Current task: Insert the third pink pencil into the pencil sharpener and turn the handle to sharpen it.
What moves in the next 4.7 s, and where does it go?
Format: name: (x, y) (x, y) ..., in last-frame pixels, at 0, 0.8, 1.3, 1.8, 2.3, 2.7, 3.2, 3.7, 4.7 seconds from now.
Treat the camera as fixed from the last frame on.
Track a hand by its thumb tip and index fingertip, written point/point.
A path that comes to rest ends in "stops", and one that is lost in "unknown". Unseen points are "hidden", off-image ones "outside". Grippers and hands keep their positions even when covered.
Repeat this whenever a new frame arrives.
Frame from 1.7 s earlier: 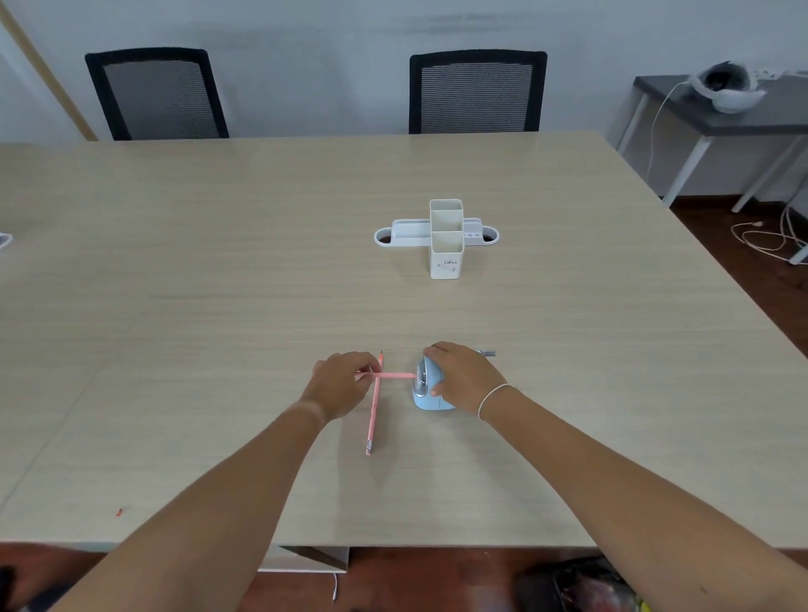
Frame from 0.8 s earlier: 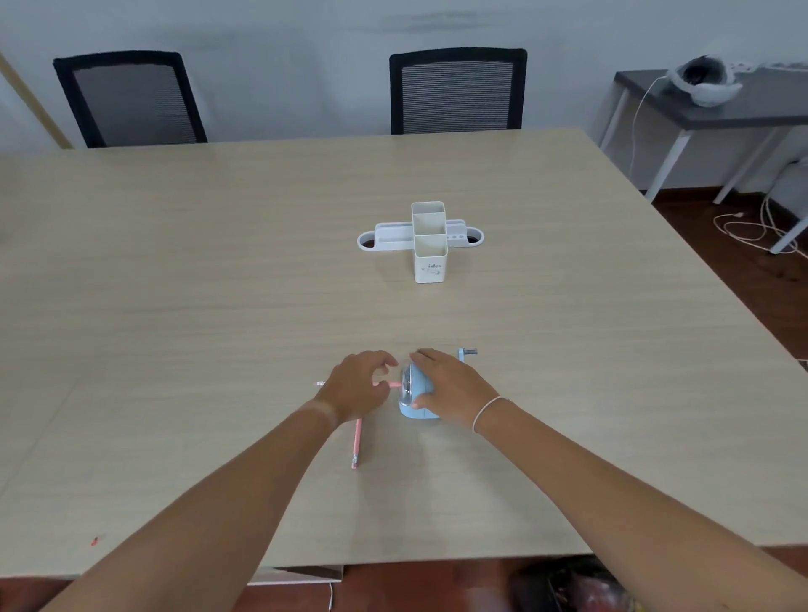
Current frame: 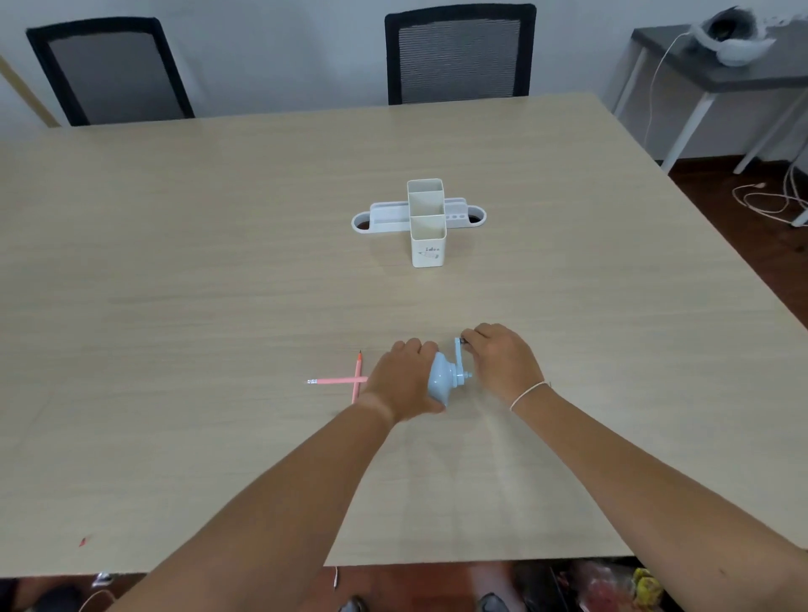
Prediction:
right hand: (478, 366)/(471, 354) (479, 345)/(470, 347) (483, 356)/(471, 358) (482, 377)/(471, 381) (478, 410)/(477, 423) (473, 379)/(468, 386) (473, 350)/(463, 352) (479, 352)/(467, 356) (478, 412)/(478, 426)

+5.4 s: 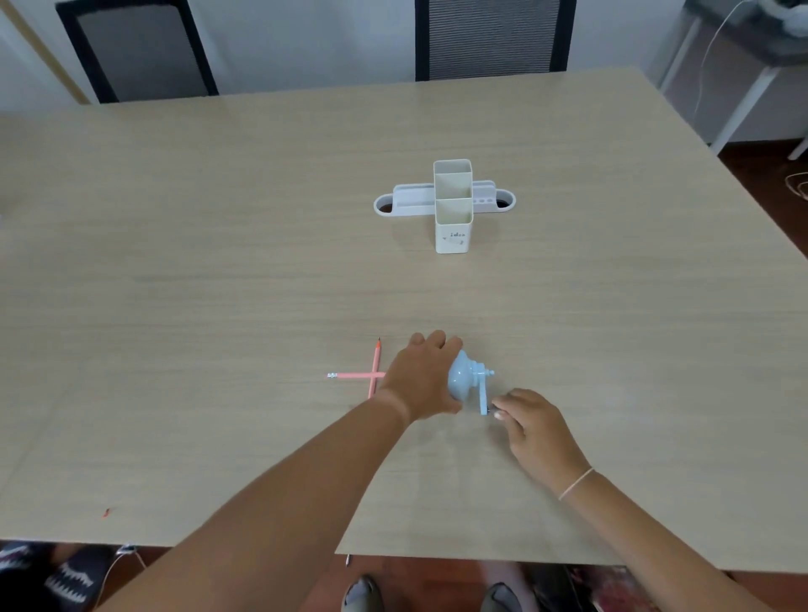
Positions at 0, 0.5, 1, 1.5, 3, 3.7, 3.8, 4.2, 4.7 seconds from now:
right hand: (505, 411)/(497, 419) (497, 398)/(492, 407) (495, 358)/(484, 363) (498, 333)/(486, 342) (501, 413)/(504, 426) (504, 347)/(490, 346) (498, 339)/(485, 339) (507, 395)/(506, 407) (503, 344)/(490, 346)

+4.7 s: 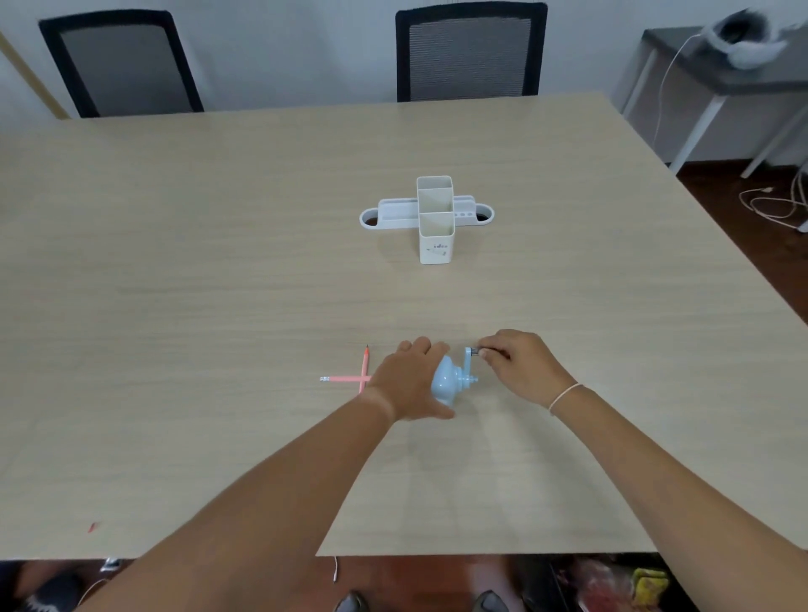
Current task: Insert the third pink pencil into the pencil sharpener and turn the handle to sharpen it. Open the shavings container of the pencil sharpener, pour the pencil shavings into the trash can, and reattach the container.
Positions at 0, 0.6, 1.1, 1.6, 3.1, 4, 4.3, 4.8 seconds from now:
pink pencil: (350, 379) (350, 379) (377, 391) (264, 382) (335, 396) (340, 376) stops
light blue crank pencil sharpener: (443, 381) (424, 386) (420, 387) (421, 386) (421, 387) (432, 381) stops
translucent shavings container: hidden hidden hidden hidden hidden hidden (451, 401) (465, 392)
left hand: (452, 411)/(446, 348) (391, 399)/(390, 352) (381, 373)/(379, 382) (257, 378)/(260, 385) (335, 385)/(333, 377) (434, 397)/(434, 348) stops
right hand: (485, 346)/(474, 349) (420, 376)/(411, 340) (415, 396)/(416, 368) (415, 392)/(415, 361) (416, 389)/(413, 360) (452, 424)/(457, 386) (439, 418)/(449, 377) (468, 415)/(466, 369)

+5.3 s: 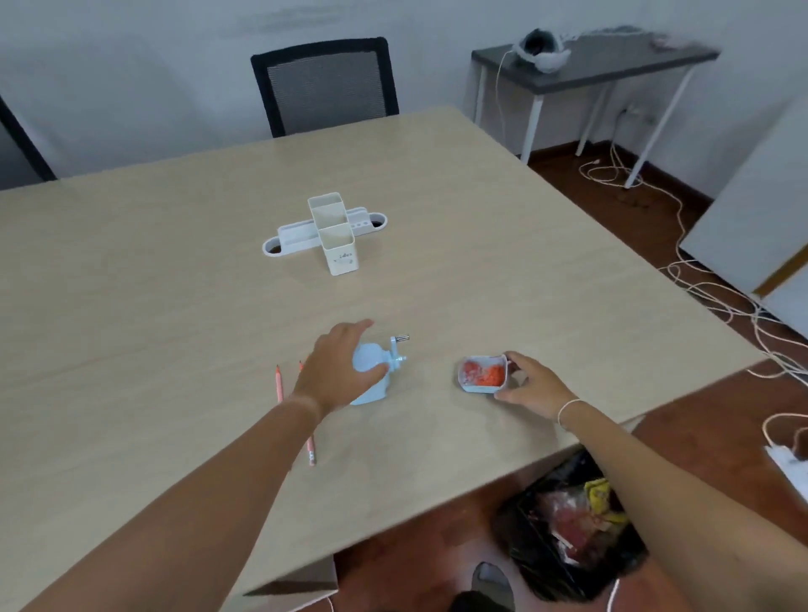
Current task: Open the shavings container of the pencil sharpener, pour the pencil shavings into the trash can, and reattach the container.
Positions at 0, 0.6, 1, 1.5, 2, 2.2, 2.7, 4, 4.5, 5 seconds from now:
translucent shavings container: (484, 374) (686, 473) (637, 514) (627, 507) (627, 504) (625, 503) (630, 503) (642, 450) (459, 378) (407, 371)
left hand: (385, 364)/(373, 320) (590, 403)/(585, 372) (628, 430)/(626, 408) (630, 419)/(641, 399) (627, 418)/(639, 396) (627, 419)/(639, 397) (627, 419)/(639, 397) (514, 339)/(523, 323) (381, 386)/(382, 335) (375, 384)/(367, 340)
right hand: (496, 397)/(497, 365) (686, 508)/(702, 481) (633, 537)/(648, 523) (619, 510)/(635, 509) (619, 497)/(628, 518) (621, 495)/(630, 522) (625, 498)/(628, 521) (643, 478)/(663, 444) (468, 401)/(473, 367) (421, 385)/(409, 352)

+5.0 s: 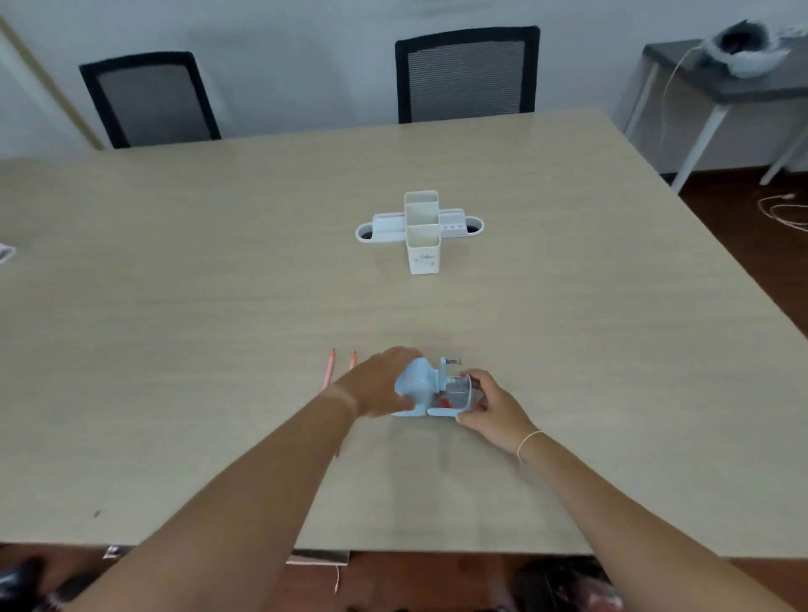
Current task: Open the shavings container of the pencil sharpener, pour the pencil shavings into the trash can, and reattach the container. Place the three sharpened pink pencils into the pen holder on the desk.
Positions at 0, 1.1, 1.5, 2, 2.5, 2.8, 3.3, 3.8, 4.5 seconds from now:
pink pencil: (330, 370) (330, 370) (330, 370) (323, 401) (305, 380) (272, 379) (285, 335) (363, 233) (406, 215)
pink pencil: (352, 361) (352, 361) (352, 361) (352, 361) (352, 361) (347, 403) (327, 332) (431, 213) (443, 214)
translucent shavings container: (451, 396) (435, 403) hidden hidden hidden hidden hidden hidden hidden
left hand: (411, 401)/(418, 352) (417, 409)/(419, 346) (364, 367)/(359, 339) (320, 391)/(315, 387) (291, 393)/(290, 392) (264, 384)/(260, 384) (275, 341)/(277, 336) (360, 238)/(359, 235) (407, 216)/(411, 215)
right hand: (460, 416)/(458, 377) (441, 399)/(428, 401) (483, 352)/(472, 338) (401, 314)/(392, 308) (338, 361)/(338, 361) (346, 386)/(356, 383) (318, 324)/(324, 325) (429, 213)/(430, 209) (448, 210)/(442, 214)

